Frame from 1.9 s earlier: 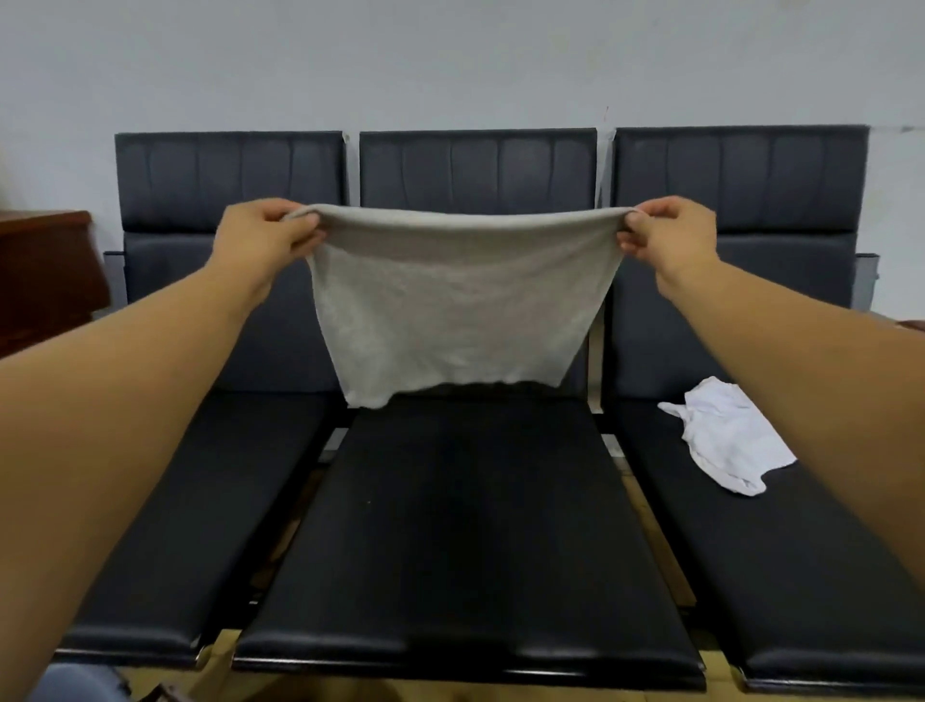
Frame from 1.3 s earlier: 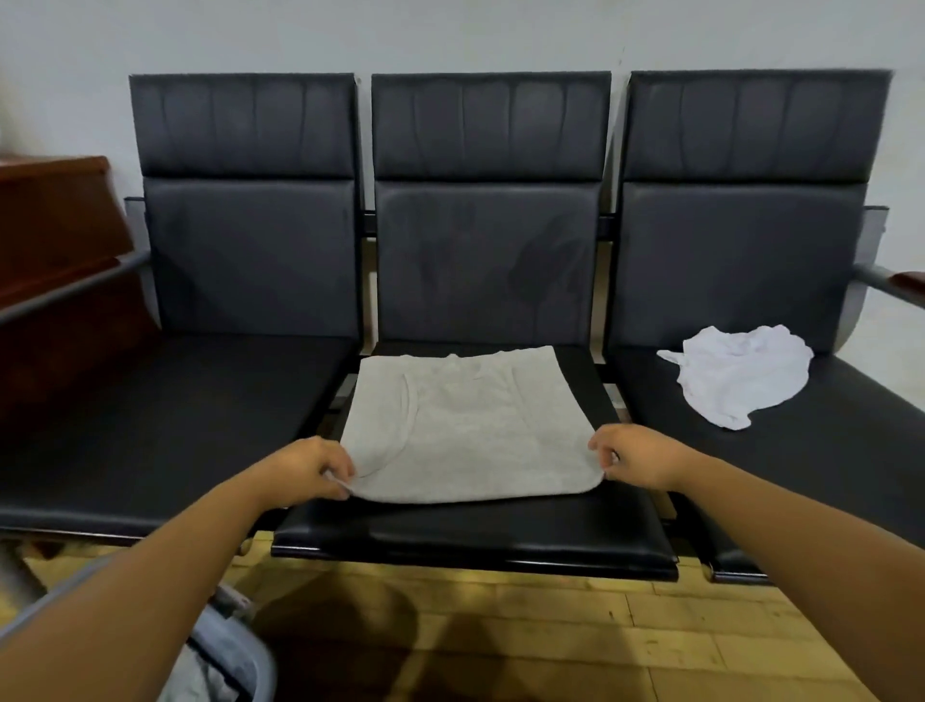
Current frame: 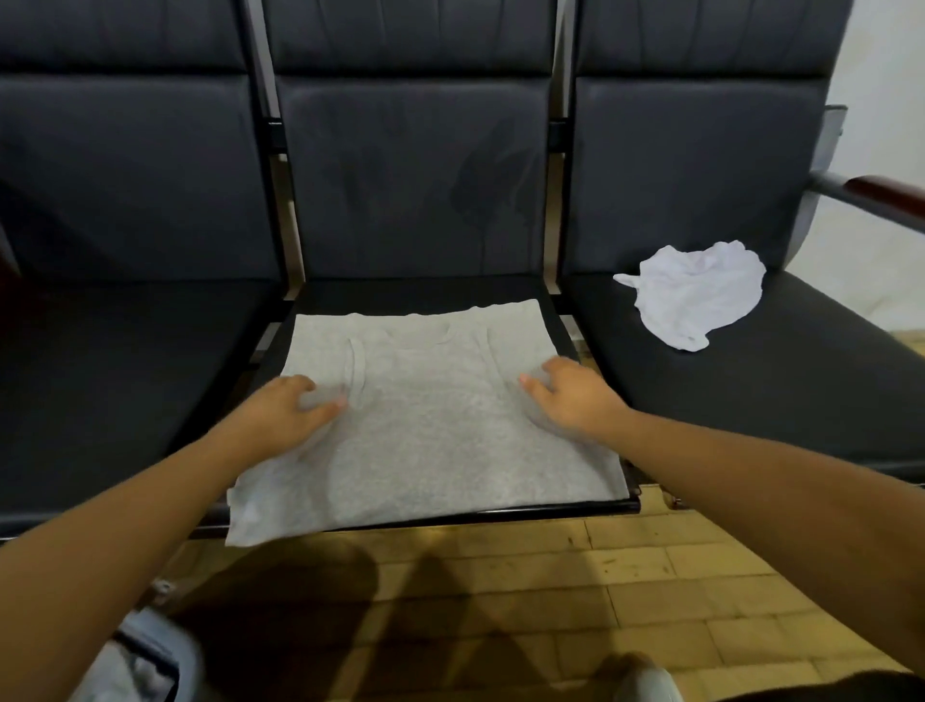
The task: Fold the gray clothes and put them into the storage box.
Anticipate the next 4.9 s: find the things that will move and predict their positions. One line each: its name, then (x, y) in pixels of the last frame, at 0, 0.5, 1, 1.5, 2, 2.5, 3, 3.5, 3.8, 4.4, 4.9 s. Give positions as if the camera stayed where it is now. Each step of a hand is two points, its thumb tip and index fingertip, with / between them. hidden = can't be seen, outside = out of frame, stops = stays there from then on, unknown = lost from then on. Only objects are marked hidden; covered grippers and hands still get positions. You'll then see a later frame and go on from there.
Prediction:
gray tank top: (431, 420) (433, 437) (430, 444) (419, 372) (415, 401) (416, 410) (420, 412) (406, 418) (410, 416) (367, 440) (412, 467)
left hand: (345, 402)/(313, 384) (333, 324)/(318, 312) (327, 314)/(315, 314) (288, 245)/(286, 245) (251, 380)/(253, 382) (259, 425)/(250, 427) (247, 427)/(237, 433) (295, 422)/(253, 439) (312, 430)/(279, 426) (304, 377)/(308, 372) (418, 383)/(417, 388)
right hand: (523, 377)/(542, 373) (512, 302)/(528, 300) (518, 311)/(525, 308) (526, 256)/(533, 253) (564, 351)/(566, 351) (572, 394)/(576, 399) (598, 401)/(594, 410) (495, 393)/(510, 374) (453, 423)/(467, 394) (380, 453)/(383, 419) (439, 406)/(445, 420)

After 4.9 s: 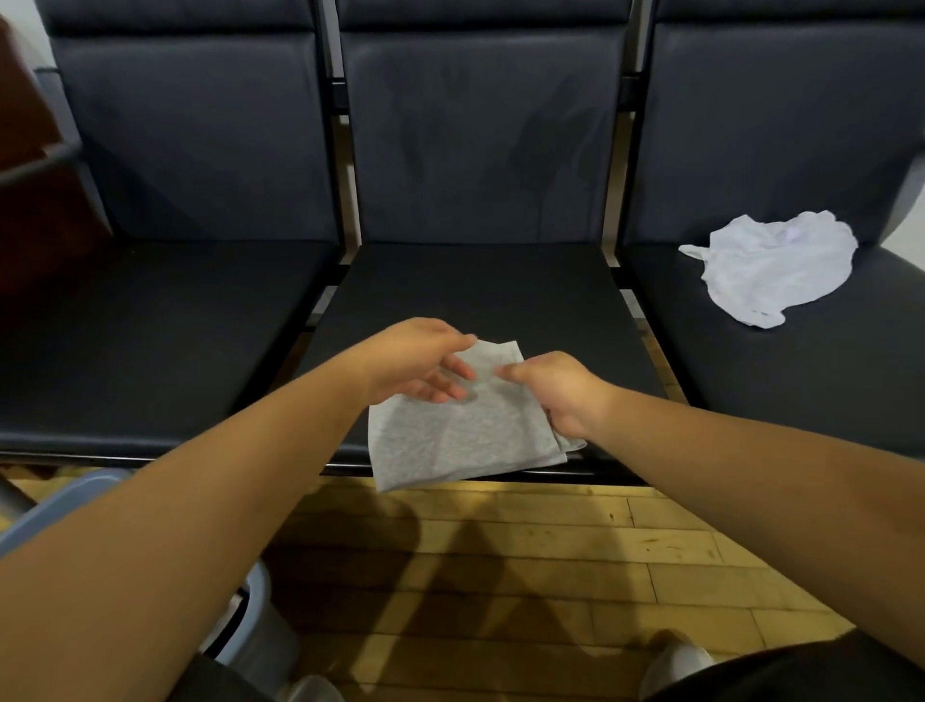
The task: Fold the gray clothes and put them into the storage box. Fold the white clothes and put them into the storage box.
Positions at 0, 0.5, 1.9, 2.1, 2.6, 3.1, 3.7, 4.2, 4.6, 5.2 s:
gray tank top: (465, 423) (467, 408) outside outside outside hidden hidden hidden hidden hidden
white tank top: (775, 265) (775, 265) (775, 265) (775, 265) (775, 265) (775, 265) (775, 265) (757, 266) (630, 281) (456, 397)
left hand: (475, 340)/(473, 346) (400, 364)/(368, 371) outside outside outside (206, 341)/(223, 350) (602, 383)/(564, 338) (601, 383)/(566, 340) (606, 340)/(574, 279) (375, 240)/(390, 243)
right hand: (493, 366)/(498, 382) (547, 390)/(549, 394) outside outside outside (285, 314)/(295, 324) (735, 311)/(763, 297) (729, 299)/(742, 304) (684, 182)/(677, 193) (522, 313)/(519, 311)

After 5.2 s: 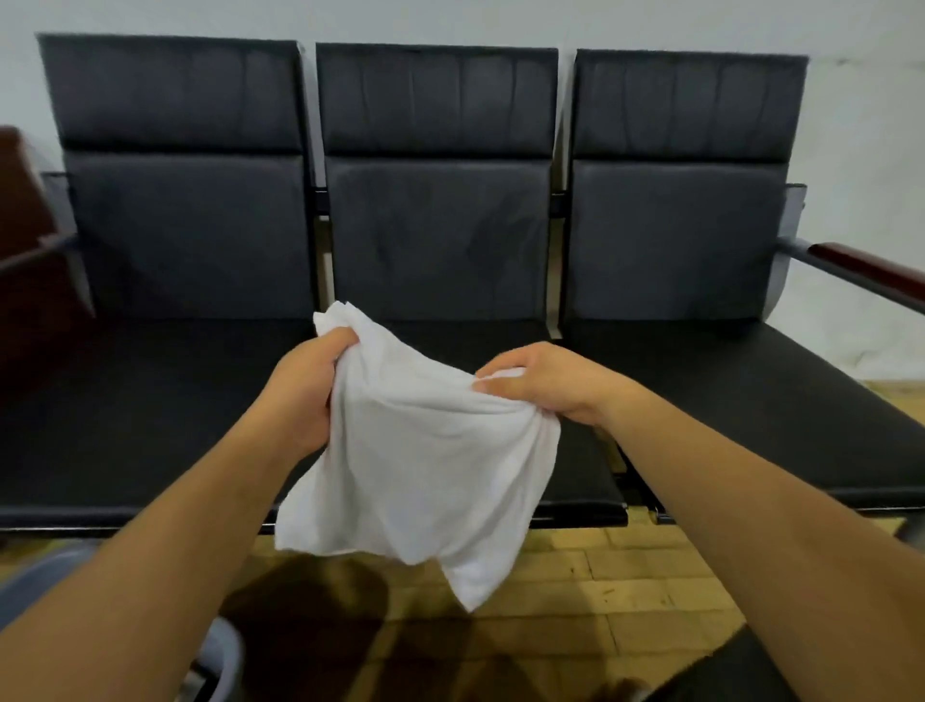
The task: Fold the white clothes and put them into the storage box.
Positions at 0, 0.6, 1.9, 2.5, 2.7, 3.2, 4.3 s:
white tank top: (422, 456) (461, 513) (434, 477) (464, 492) (473, 485) (425, 475) (446, 448)
left hand: (359, 333)/(369, 334) (397, 355)/(394, 334) (329, 383)/(331, 395) (452, 377)/(448, 391) (386, 342)/(391, 359) (323, 378)/(331, 392) (296, 301)/(291, 299)
right hand: (472, 385)/(470, 383) (427, 372)/(437, 374) (529, 376)/(529, 360) (458, 425)/(453, 427) (542, 474)/(530, 460) (457, 335)/(477, 305) (565, 301)/(589, 300)

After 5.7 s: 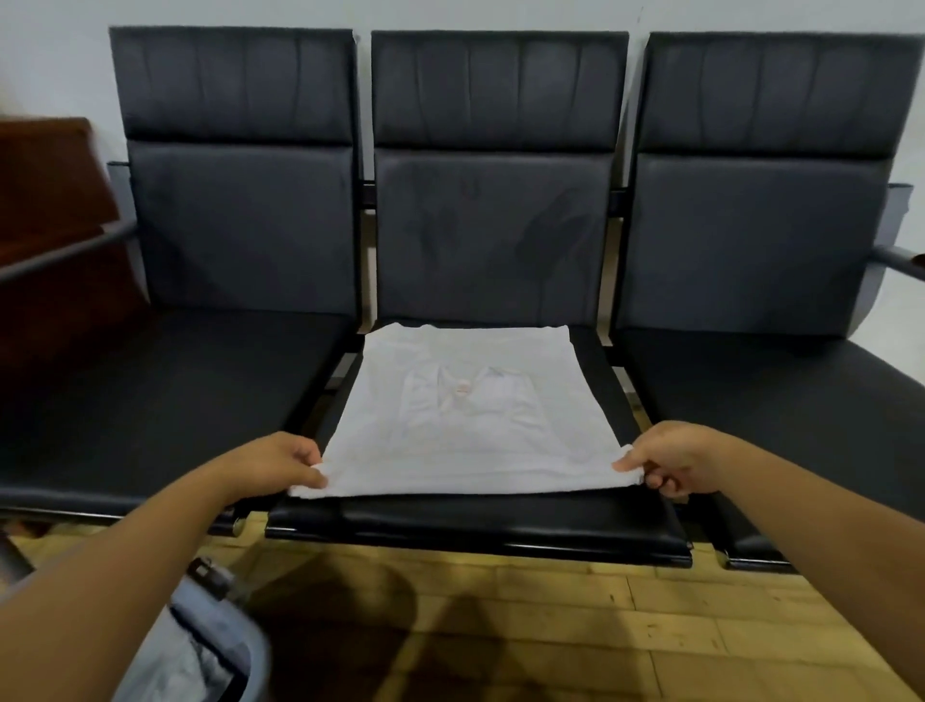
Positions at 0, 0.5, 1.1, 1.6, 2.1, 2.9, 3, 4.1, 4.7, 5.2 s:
white tank top: (468, 412) (466, 419) (479, 446) (476, 450) (472, 465) (470, 425) (476, 418) (484, 459) (476, 456) (459, 460)
left hand: (327, 484)/(309, 485) (396, 454)/(380, 418) (411, 429)/(387, 403) (409, 370)/(389, 361) (402, 340)/(392, 326) (386, 284)/(383, 278) (380, 283)/(377, 271) (316, 481)/(334, 480) (360, 468)/(337, 468) (394, 412)/(398, 408)
right hand: (620, 476)/(630, 472) (539, 443)/(554, 422) (543, 429)/(562, 408) (563, 362)/(574, 355) (568, 342)/(571, 330) (579, 287)/(582, 293) (587, 286)/(587, 291) (667, 487)/(649, 478) (493, 493)/(484, 460) (451, 493)/(444, 474)

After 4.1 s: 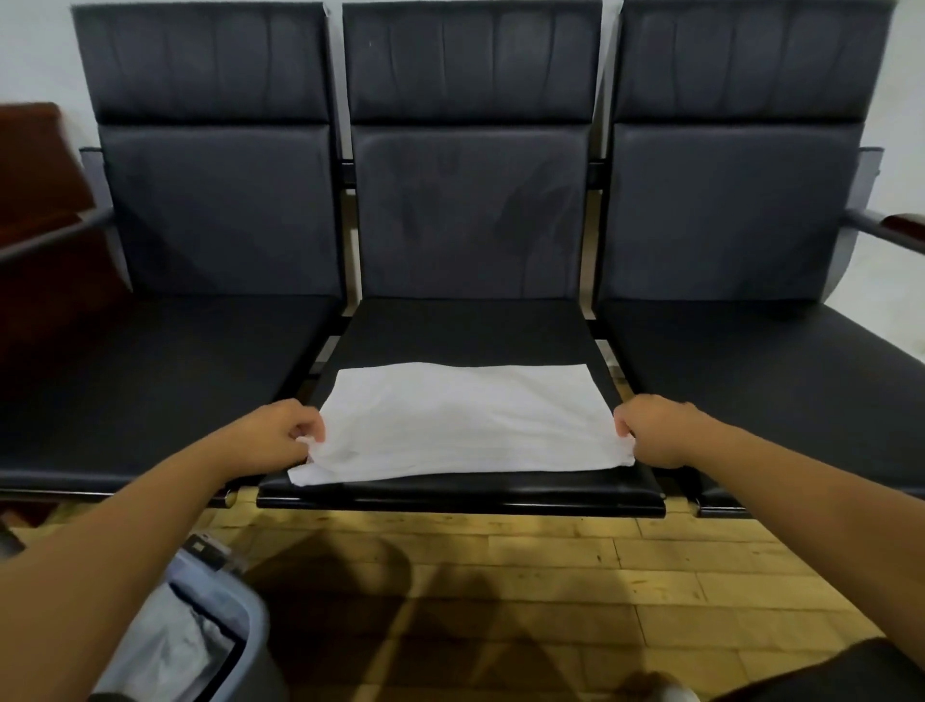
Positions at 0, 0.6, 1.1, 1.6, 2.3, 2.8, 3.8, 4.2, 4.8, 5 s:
white tank top: (465, 421) (459, 420) (443, 423) (493, 446) (486, 439) (483, 388) (322, 312) (61, 313) outside outside
left hand: (304, 448)/(321, 447) (347, 437)/(324, 437) (376, 377)/(381, 376) (502, 364)/(501, 384) (428, 404)/(411, 405) (438, 362)/(445, 359) (269, 286)/(284, 294) outside outside outside
right hand: (640, 441)/(625, 434) (475, 453)/(467, 424) (434, 454)/(428, 438) (528, 400)/(536, 411) (546, 416)/(548, 426) (520, 342)/(512, 344) (344, 275)/(345, 272) (84, 229)/(88, 234) outside outside

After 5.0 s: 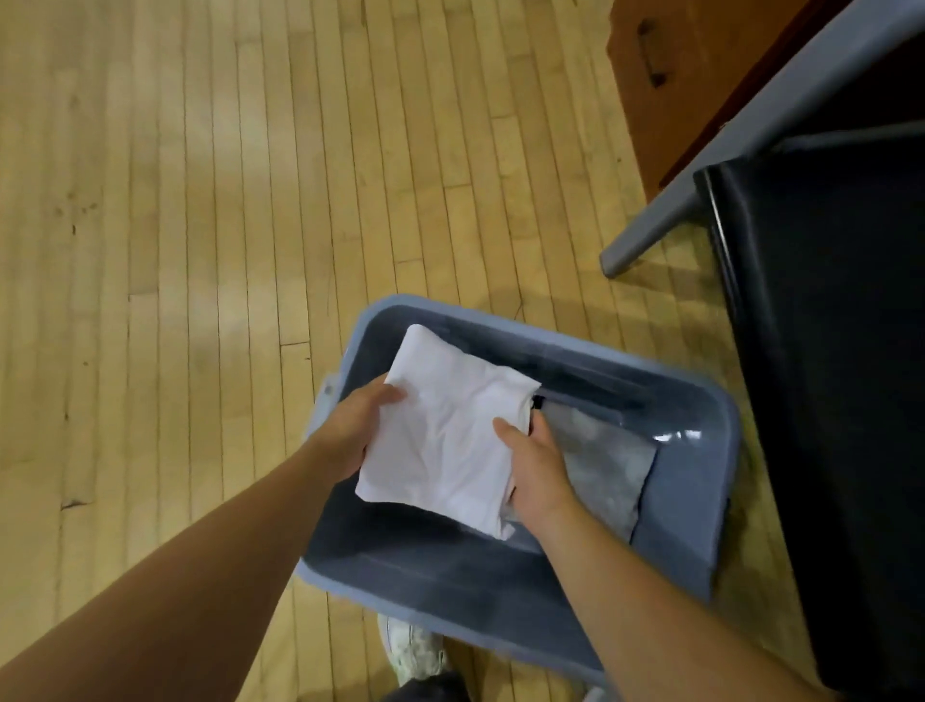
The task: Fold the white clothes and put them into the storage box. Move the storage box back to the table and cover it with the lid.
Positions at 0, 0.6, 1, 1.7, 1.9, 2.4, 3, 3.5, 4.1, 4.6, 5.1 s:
white tank top: (444, 431) (440, 405) (440, 338) stops
blue-gray plastic storage box: (520, 485) (520, 485) (494, 478) (453, 420) (451, 420) (270, 297) hidden hidden hidden hidden hidden
left hand: (405, 386)/(416, 377) (392, 406)/(381, 396) (302, 529)/(276, 560) (305, 434)/(327, 439) (296, 436)/(328, 453) outside unknown
right hand: (494, 417)/(504, 399) (499, 416)/(508, 406) (526, 343)/(541, 334) (561, 323)/(574, 358) (573, 331)/(581, 371) (573, 128)/(557, 216) unknown

